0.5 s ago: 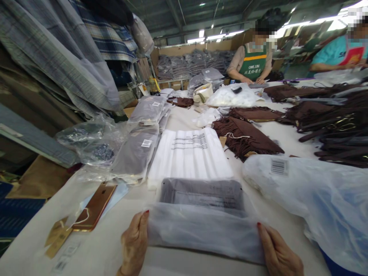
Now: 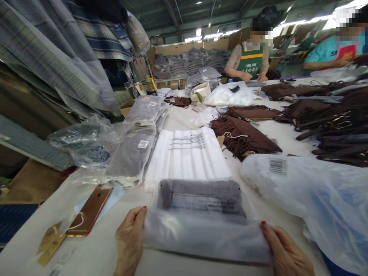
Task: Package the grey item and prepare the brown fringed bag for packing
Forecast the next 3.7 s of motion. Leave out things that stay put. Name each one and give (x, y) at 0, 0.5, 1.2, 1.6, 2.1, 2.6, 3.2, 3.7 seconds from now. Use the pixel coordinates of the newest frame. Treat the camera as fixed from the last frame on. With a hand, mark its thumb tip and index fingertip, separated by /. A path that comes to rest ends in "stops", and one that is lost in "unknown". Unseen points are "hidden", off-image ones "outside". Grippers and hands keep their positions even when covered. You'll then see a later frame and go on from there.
grey item in translucent plastic bag: (202, 219) (202, 218) (201, 217) (200, 216) (200, 215) (200, 216) (198, 214) (197, 213)
left hand: (145, 207)/(146, 211) (145, 206)/(146, 206) (179, 213)/(182, 200) (197, 215)/(199, 193) (198, 215)/(200, 194) (198, 215)/(199, 194) (197, 214)/(201, 195) (206, 230)/(216, 213)
right hand: (258, 224)/(255, 226) (259, 225)/(257, 223) (252, 222)/(252, 222) (240, 225)/(238, 212) (235, 224)/(228, 220) (235, 212)/(237, 213) (214, 236)/(212, 214) (239, 233)/(239, 213)

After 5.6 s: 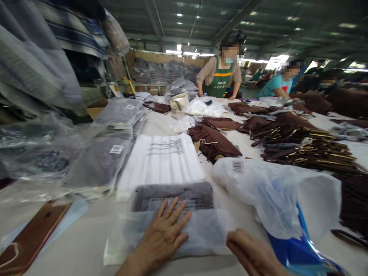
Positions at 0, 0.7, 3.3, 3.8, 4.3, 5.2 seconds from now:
right hand: (230, 247)/(230, 256) (210, 200)/(213, 201) unknown

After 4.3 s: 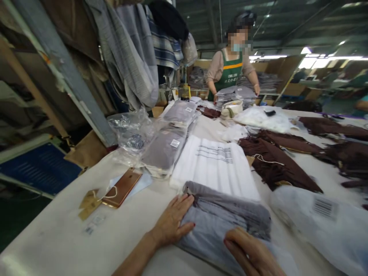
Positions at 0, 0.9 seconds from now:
left hand: (193, 225)/(194, 200) (196, 233)/(189, 196)
right hand: (227, 249)/(227, 257) (193, 213)/(196, 202)

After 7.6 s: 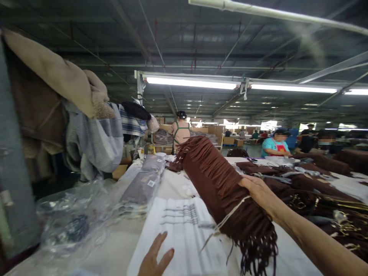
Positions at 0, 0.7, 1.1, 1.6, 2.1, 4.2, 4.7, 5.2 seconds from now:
brown fringed bag: (224, 192) outside outside outside outside hidden hidden outside
left hand: (172, 244)/(169, 234) outside outside outside outside outside outside outside
right hand: (238, 181)/(228, 185) outside outside outside outside unknown

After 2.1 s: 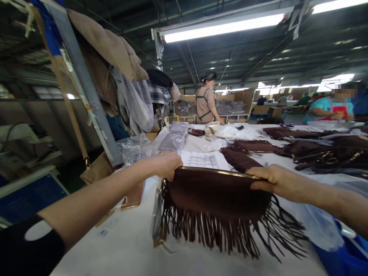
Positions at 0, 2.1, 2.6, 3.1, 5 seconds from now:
brown fringed bag: (220, 199) hidden hidden (203, 215) (201, 220)
brown paper tag with string: hidden (116, 207) (100, 204) stops
left hand: (169, 180)/(173, 176) (113, 199)/(113, 205) (130, 203)/(134, 196) (216, 236)/(222, 224) (208, 240)/(220, 229)

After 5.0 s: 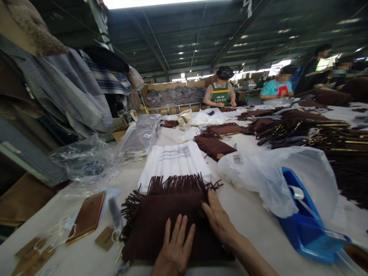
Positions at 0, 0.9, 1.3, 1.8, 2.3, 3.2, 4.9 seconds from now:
brown fringed bag: (173, 224) (181, 222) (183, 221) (179, 223) (180, 222) (182, 222) (170, 221)
left hand: (183, 243)/(194, 227) (195, 252)/(197, 240) (110, 227)/(121, 214) outside (131, 259)/(120, 270) (90, 250)/(89, 243) (119, 211)/(144, 203)
right hand: (204, 203)/(202, 192) (203, 224)/(194, 216) stops

